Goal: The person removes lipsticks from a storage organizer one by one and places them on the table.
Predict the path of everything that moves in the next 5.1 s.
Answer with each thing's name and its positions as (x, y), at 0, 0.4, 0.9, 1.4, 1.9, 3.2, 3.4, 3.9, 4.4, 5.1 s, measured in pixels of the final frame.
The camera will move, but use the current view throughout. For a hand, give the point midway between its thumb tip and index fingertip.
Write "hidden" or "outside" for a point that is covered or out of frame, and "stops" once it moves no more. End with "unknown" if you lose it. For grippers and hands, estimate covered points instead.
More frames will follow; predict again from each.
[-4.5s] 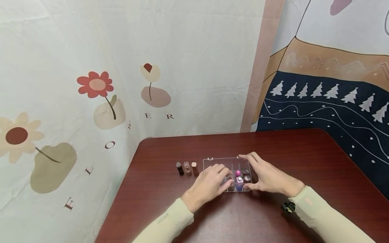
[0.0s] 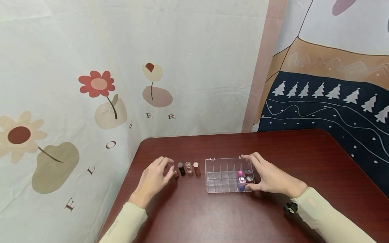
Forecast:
left hand: (167, 166) (167, 166) (168, 166) (170, 164) (183, 165) (232, 174) (236, 177) (238, 180) stops

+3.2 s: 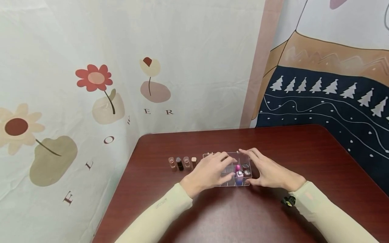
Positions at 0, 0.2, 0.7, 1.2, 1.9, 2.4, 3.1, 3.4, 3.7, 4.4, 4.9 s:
pink-and-blue lipstick with silver top: (239, 178) (239, 178) (239, 178) (241, 178) (240, 178) (241, 178) (239, 174) (237, 172) (230, 169) (211, 162) (200, 160)
left hand: (230, 169) (233, 171) (236, 175) (237, 175) (237, 175) (237, 174) (235, 170) (233, 168) (226, 165) (206, 158) (193, 156)

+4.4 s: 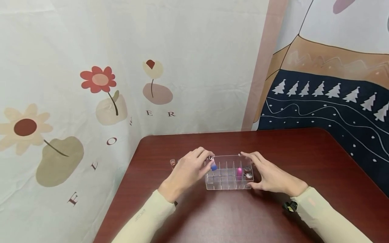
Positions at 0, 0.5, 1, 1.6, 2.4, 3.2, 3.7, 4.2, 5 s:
pink-and-blue lipstick with silver top: (213, 164) (202, 162) (195, 164) (195, 172) (196, 176) stops
left hand: (207, 160) (195, 158) (190, 161) (191, 168) (192, 173) (204, 168) (231, 169) (238, 171) (236, 173)

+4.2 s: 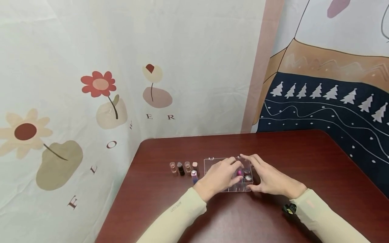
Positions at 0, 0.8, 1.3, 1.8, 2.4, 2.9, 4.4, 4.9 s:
magenta lipstick: (239, 173) (239, 173) (237, 170) (233, 166) (220, 162) (206, 161) (186, 173) (187, 175)
left hand: (237, 173) (235, 175) (234, 171) (231, 168) (216, 162) (202, 160) (180, 171) (181, 173)

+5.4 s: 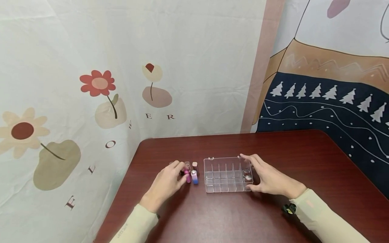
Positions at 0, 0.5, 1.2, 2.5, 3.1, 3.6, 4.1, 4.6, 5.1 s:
dark metallic lipstick with shiny top: (247, 173) (247, 173) (247, 173) (246, 171) (245, 167) (240, 166) (229, 165) (215, 164) (202, 163)
left hand: (181, 174) (185, 169) (222, 168) (243, 172) (242, 167) (237, 166) (227, 166) (211, 164) (198, 163)

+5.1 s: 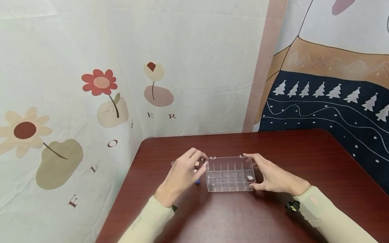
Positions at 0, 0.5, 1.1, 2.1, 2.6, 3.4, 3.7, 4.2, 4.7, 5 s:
dark metallic lipstick with shiny top: (204, 162) (192, 163) (178, 166) (181, 174) stops
left hand: (200, 162) (187, 161) (173, 163) (175, 172) (175, 173) (178, 168) (187, 168) (206, 169) (223, 171) (232, 172)

